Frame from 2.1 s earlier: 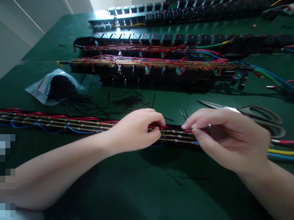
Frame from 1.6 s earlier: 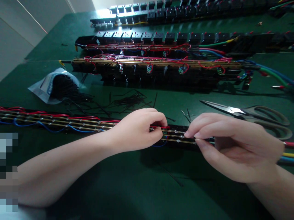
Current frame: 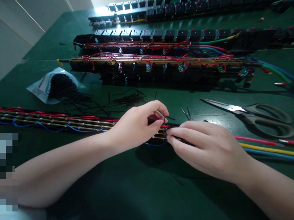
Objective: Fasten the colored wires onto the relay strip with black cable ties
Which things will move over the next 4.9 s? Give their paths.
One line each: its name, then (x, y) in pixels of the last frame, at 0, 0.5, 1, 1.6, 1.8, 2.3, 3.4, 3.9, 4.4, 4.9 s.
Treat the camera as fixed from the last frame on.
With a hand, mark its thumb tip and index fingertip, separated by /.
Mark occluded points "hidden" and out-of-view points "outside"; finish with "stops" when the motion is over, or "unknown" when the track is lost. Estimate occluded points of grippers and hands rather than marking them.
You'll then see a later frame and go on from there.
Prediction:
black cable tie: (162, 118) (169, 125) (170, 124) (171, 123) (172, 124) (172, 124) (173, 126) (171, 125) (169, 120) (165, 121)
left hand: (160, 121)/(167, 116) (165, 123)/(168, 125) (162, 122)/(168, 125) (162, 121)/(169, 124) (163, 121)/(171, 125) (163, 121)/(171, 124) (164, 126)/(170, 130) (162, 126)/(168, 129) (166, 120)/(167, 126) (162, 115)/(165, 119)
right hand: (173, 138)/(173, 143) (174, 128)/(172, 132) (177, 124)/(174, 127) (177, 125)/(175, 126) (178, 125)/(175, 126) (179, 124)/(173, 127) (182, 124)/(177, 129) (184, 123)/(181, 130) (178, 127)/(174, 130) (177, 127)/(173, 130)

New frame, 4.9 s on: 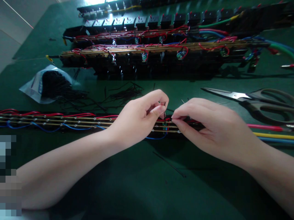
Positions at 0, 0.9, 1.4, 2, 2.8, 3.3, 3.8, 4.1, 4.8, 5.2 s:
black cable tie: (164, 112) (169, 115) (164, 108) (166, 108) (165, 107) (166, 105) (165, 110) stops
left hand: (161, 107)/(165, 111) (163, 115)/(167, 115) (163, 113)/(166, 115) (163, 111)/(166, 112) (163, 109)/(165, 111) (164, 109)/(165, 107) (152, 98)/(158, 89) (142, 97)/(143, 97) (140, 102)/(145, 99) (139, 99)/(149, 96)
right hand: (178, 118)/(174, 122) (176, 122)/(171, 124) (177, 120)/(170, 125) (176, 120)/(166, 122) (175, 123)/(166, 126) (176, 123)/(167, 124) (176, 121)/(168, 123) (178, 120)/(172, 124) stops

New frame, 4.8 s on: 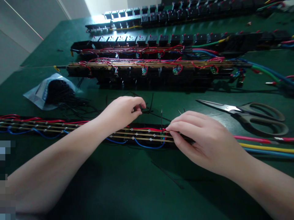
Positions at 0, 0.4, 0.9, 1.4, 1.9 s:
black cable tie: (158, 116) (158, 116) (159, 116) (167, 125) (168, 127)
left hand: (139, 111)/(144, 108) (138, 109)/(148, 106) (145, 110)/(151, 109) (161, 124)/(163, 126) (163, 125)/(164, 128)
right hand: (172, 131)/(168, 134) (172, 131)/(168, 135) (173, 131)/(168, 135) (174, 129)/(168, 127) (176, 127)/(168, 130)

